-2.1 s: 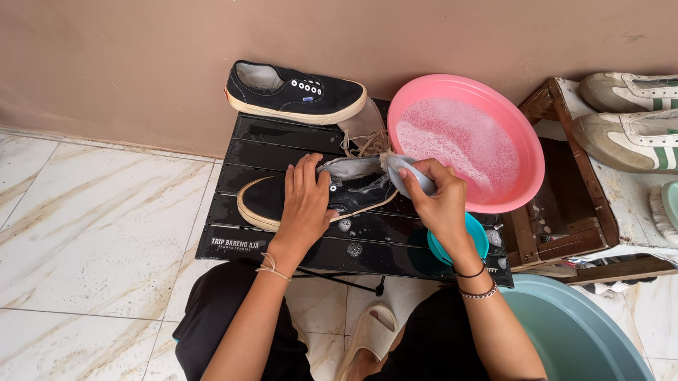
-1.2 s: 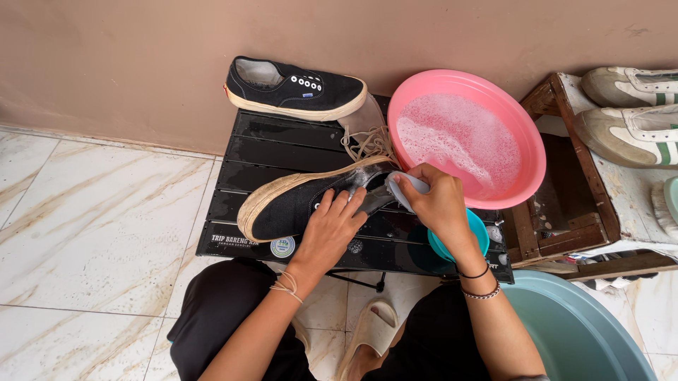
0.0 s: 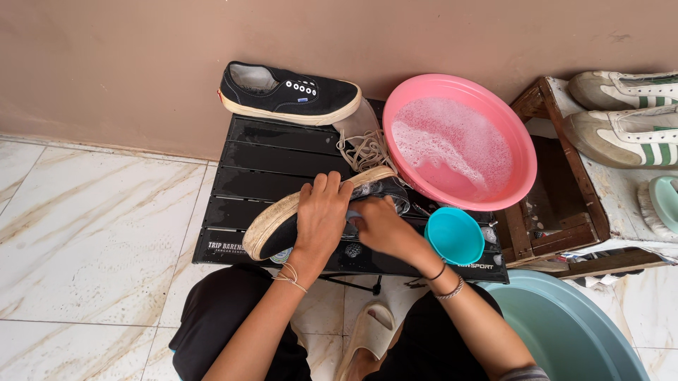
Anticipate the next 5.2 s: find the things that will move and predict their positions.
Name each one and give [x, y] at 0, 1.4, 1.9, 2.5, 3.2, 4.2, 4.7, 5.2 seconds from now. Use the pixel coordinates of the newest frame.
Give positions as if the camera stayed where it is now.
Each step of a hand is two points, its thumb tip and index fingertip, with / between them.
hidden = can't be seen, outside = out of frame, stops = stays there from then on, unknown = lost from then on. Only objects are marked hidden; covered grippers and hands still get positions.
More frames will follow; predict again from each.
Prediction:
black canvas sneaker: [321, 212] [323, 213] [322, 211] [321, 212] [322, 210] [322, 210] [304, 209] [304, 207]
pale blue scrub brush: [355, 216] [363, 215] [391, 207] [357, 223] [394, 209] [363, 216] [402, 176] [399, 177]
left hand: [340, 196]/[343, 189] [339, 200]/[343, 185] [337, 202]/[342, 184] [338, 196]/[338, 186] [339, 194]/[340, 186] [360, 190]/[356, 176] [324, 172]/[331, 162] [340, 189]/[331, 171]
right hand: [359, 225]/[350, 219] [359, 221]/[350, 213] [361, 211]/[365, 211] [348, 229]/[337, 225] [366, 213]/[367, 208] [352, 221]/[354, 217] [416, 167]/[411, 159] [397, 171]/[397, 163]

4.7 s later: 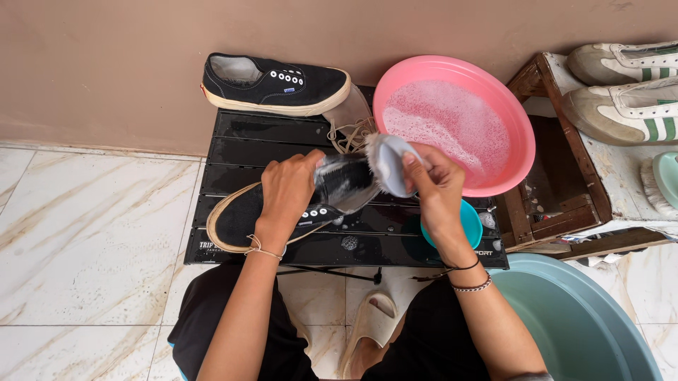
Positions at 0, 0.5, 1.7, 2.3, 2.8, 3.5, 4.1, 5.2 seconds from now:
black canvas sneaker: [295, 203] [295, 201] [286, 156] [310, 158] [305, 167] [332, 157] [284, 153] [296, 162]
pale blue scrub brush: [392, 165] [390, 166] [404, 177] [380, 180] [373, 197] [348, 216] [340, 206] [334, 194]
left hand: [313, 164]/[320, 153] [331, 181]/[321, 162] [304, 197]/[321, 197] [290, 152]/[297, 173] [288, 155]/[305, 173] [326, 171]/[294, 168] [298, 165]/[254, 152] [316, 166]/[283, 159]
right hand: [406, 154]/[400, 146] [387, 160]/[387, 151] [364, 181]/[366, 172] [367, 182]/[364, 189] [358, 198]/[366, 213] [337, 217]/[336, 203] [347, 205]/[349, 189] [333, 193]/[337, 181]

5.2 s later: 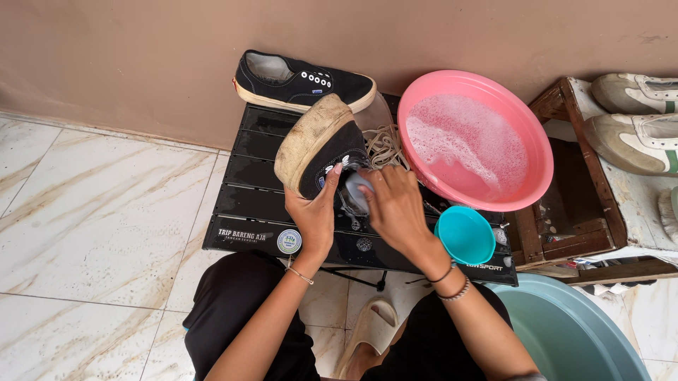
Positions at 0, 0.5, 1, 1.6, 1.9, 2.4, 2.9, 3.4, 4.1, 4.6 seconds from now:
black canvas sneaker: [326, 157] [342, 165] [337, 167] [333, 166] [330, 165] [358, 205] [352, 208] [356, 207] [354, 208] [368, 208]
pale blue scrub brush: [358, 192] [361, 187] [362, 193] [370, 195] [369, 201] [424, 182] [383, 191] [386, 193] [414, 171] [456, 158]
left hand: [345, 162]/[315, 153] [352, 173]/[329, 166] [351, 172]/[332, 166] [348, 173]/[329, 163] [348, 172]/[324, 159] [352, 199]/[337, 200] [362, 229]/[342, 194] [348, 224]/[346, 194] [358, 190]/[353, 193] [370, 183]/[367, 188]
right hand: [358, 190]/[362, 179] [357, 190]/[359, 188] [353, 190]/[354, 185] [369, 196]/[367, 190] [359, 204]/[359, 194] [405, 177]/[402, 173] [375, 224]/[370, 190] [378, 197]/[376, 189] [422, 165]/[429, 139] [450, 156]/[456, 145]

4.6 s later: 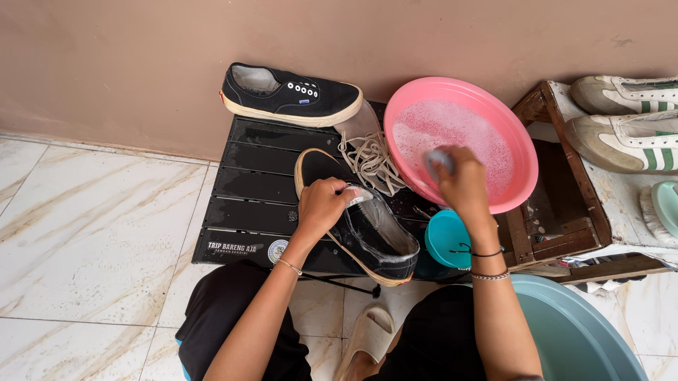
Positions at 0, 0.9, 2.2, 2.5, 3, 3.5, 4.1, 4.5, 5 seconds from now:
black canvas sneaker: [355, 217] [352, 217] [352, 216] [354, 216] [351, 217] [354, 217] [349, 231] stops
pale blue scrub brush: [440, 164] [373, 209] [376, 200] [385, 198] [373, 205] [382, 184] [370, 183] [368, 179] [376, 207]
left hand: [356, 192]/[353, 197] [352, 190]/[357, 193] [350, 187]/[353, 194] [351, 188]/[354, 196] [347, 187]/[350, 195] [354, 221]/[343, 194] [331, 219]/[342, 193] [342, 196]/[344, 200] [348, 189]/[351, 197]
right hand: [433, 162]/[439, 151] [357, 214]/[363, 215] [371, 202]/[375, 199] [379, 196]/[384, 197] [363, 208]/[368, 208] [370, 204]/[372, 183] [361, 198]/[362, 186] [357, 197]/[360, 181] [374, 220]/[367, 215]

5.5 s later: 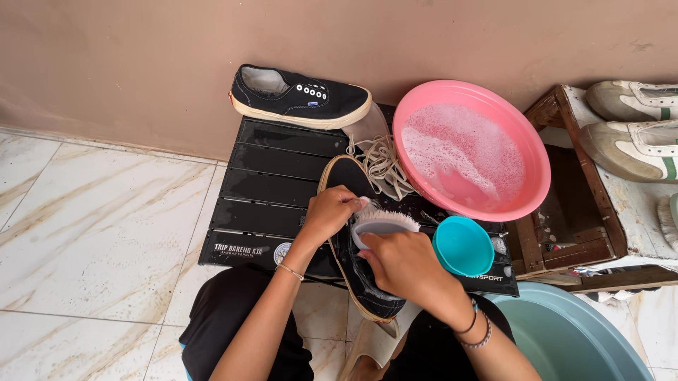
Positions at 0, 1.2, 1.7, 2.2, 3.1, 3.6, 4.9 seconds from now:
black canvas sneaker: [357, 236] [361, 237] [363, 224] [362, 223] [364, 221] stops
pale blue scrub brush: [383, 226] [377, 212] [377, 237] [371, 230] [381, 232] [371, 219] [369, 212]
left hand: [362, 200]/[365, 202] [360, 194]/[364, 198] [362, 195]/[359, 197] [358, 213]/[366, 204] [355, 214]/[365, 196] [358, 215]/[368, 199] [362, 231]/[370, 194]
right hand: [368, 253]/[367, 247] [366, 225]/[366, 217] [377, 234]/[368, 220] [372, 228]/[368, 215] [374, 222]/[370, 223] [361, 226]/[357, 228] [362, 219]/[362, 217]

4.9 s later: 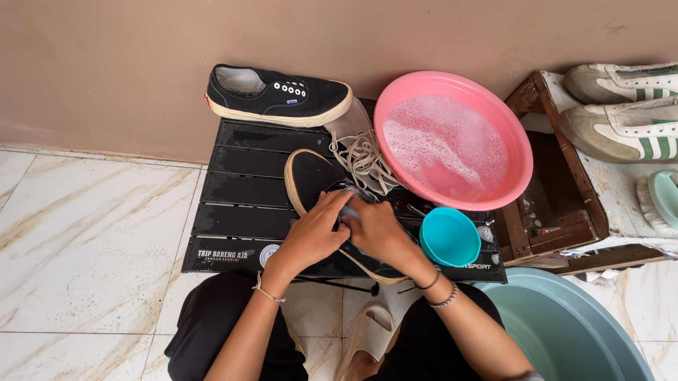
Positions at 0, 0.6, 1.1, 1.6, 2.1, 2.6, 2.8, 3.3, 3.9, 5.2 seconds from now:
black canvas sneaker: [344, 215] [346, 216] [348, 218] [349, 217] [347, 222] [349, 230] stops
pale blue scrub brush: [353, 210] [359, 225] [369, 215] [371, 180] [350, 213] [350, 214] [344, 215] [352, 211] [342, 215] [383, 197]
left hand: [345, 229]/[352, 191] [343, 227]/[351, 193] [341, 219]/[321, 219] [330, 223]/[334, 219] [328, 219]/[335, 215] [323, 223]/[328, 211] [325, 220]/[327, 212] [324, 220]/[324, 213] [325, 219]/[322, 214] [332, 221]/[333, 194]
right hand: [346, 217]/[346, 214] [358, 221]/[357, 224] [371, 205]/[369, 207] [360, 183]/[368, 178] [337, 218]/[348, 220] [337, 218]/[349, 222] [330, 218]/[343, 223] [336, 216]/[346, 219] [332, 222]/[343, 222] [359, 233]/[370, 196]

